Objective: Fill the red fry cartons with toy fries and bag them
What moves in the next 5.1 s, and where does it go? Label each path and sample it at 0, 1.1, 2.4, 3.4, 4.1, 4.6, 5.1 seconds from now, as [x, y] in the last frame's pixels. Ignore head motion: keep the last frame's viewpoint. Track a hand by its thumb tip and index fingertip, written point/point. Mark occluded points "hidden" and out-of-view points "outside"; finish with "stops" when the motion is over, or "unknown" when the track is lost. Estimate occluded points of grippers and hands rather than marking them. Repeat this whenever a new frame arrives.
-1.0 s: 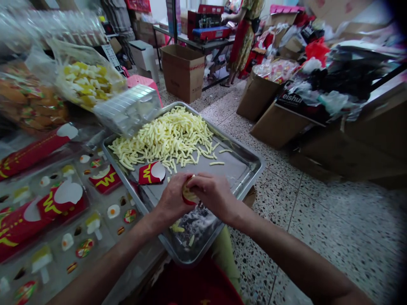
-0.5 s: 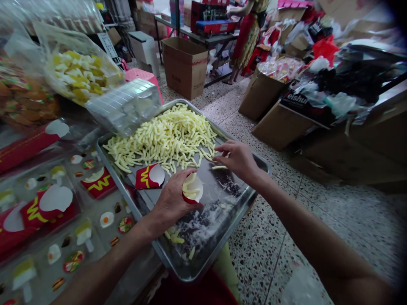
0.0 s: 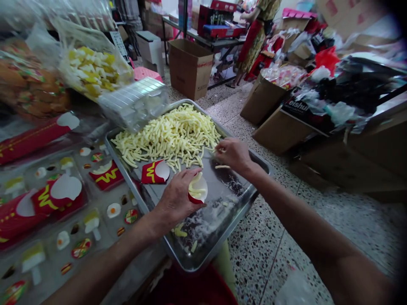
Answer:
red fry carton: [198, 189] [52, 301] hidden hidden hidden hidden hidden
red fry carton: [58, 193] [58, 193] [58, 193] [58, 193] [58, 200] [97, 209] [115, 202]
left hand: [203, 203]/[201, 170] [112, 265]/[40, 248] unknown
right hand: [220, 153]/[217, 152] [46, 302]/[62, 287] unknown

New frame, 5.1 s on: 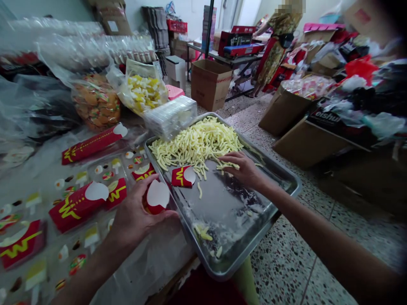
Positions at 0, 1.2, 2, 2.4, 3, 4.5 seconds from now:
red fry carton: [156, 197] [216, 193] [222, 198] [214, 192] [222, 191] [210, 196]
left hand: [180, 209]/[163, 175] [226, 214]/[227, 187] [228, 213]/[225, 180] [219, 208]/[213, 174] [224, 205]/[221, 172] [218, 211]/[212, 176]
right hand: [220, 168]/[214, 162] [218, 191]/[217, 193] [240, 184]/[235, 182] [234, 178]/[234, 181] [240, 171]/[241, 171] [234, 184]/[232, 183]

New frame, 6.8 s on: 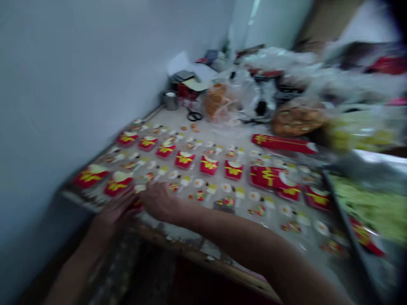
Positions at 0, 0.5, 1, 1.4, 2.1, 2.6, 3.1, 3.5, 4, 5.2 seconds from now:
red fry carton: hidden [281, 175] [288, 169] [328, 194] [364, 214] outside outside outside outside outside
short stack of red fry cartons: [272, 179] [272, 179] [259, 164] [271, 171] [264, 171] stops
right hand: [148, 200]/[147, 201] [297, 176]/[293, 182] [292, 173]/[286, 175] [340, 195]/[330, 197] outside outside outside outside outside outside

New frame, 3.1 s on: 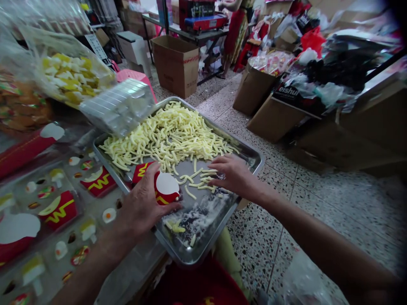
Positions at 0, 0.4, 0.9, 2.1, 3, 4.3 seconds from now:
red fry carton: [167, 189] [176, 206] [193, 208] [153, 204] [181, 194] [121, 199]
left hand: [181, 202]/[162, 165] [185, 221]/[172, 186] [193, 218]/[192, 192] [167, 217]/[152, 180] [183, 200]/[179, 177] [144, 214]/[126, 173]
right hand: [208, 182]/[206, 171] [213, 179]/[212, 177] [200, 199]/[200, 201] [193, 189]/[188, 189] [183, 193]/[179, 192] [186, 186]/[187, 188]

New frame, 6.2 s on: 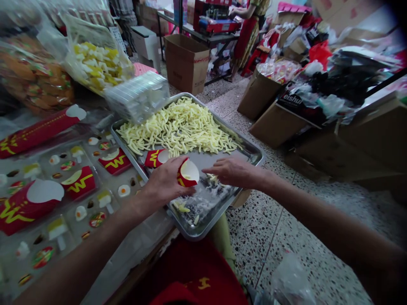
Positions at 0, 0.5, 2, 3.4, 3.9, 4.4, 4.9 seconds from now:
red fry carton: [188, 174] [195, 171] outside hidden hidden hidden hidden
red fry carton: [156, 158] [156, 158] [156, 158] [156, 158] [157, 157] [138, 157] [149, 161]
left hand: [194, 190]/[187, 158] [198, 182]/[194, 160] [58, 289]/outside unknown
right hand: [219, 176]/[203, 175] [204, 161]/[204, 162] outside [57, 283]/[63, 278] [156, 164]/[159, 168] [202, 150]/[200, 141] [223, 146]/[219, 140]

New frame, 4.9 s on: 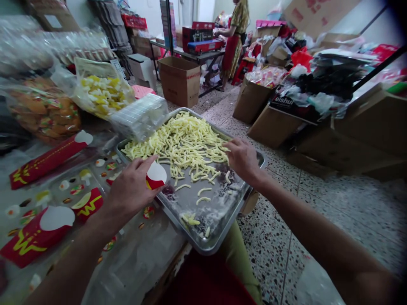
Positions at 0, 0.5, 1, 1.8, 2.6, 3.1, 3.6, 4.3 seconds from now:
red fry carton: [156, 176] [156, 190] [162, 196] [183, 201] [209, 202] [184, 187] [202, 183] [163, 166]
left hand: [163, 181]/[156, 156] [164, 193]/[157, 167] [167, 201]/[165, 173] [181, 206]/[185, 186] [208, 213]/[208, 186] [187, 197]/[183, 170] [202, 191]/[198, 170] [175, 177]/[162, 151]
right hand: [225, 154]/[220, 149] [215, 184]/[213, 185] [211, 182]/[208, 184] [212, 196]/[210, 199] [216, 195]/[216, 193] [211, 172]/[212, 174] [203, 176]/[202, 179] [196, 187]/[192, 176]

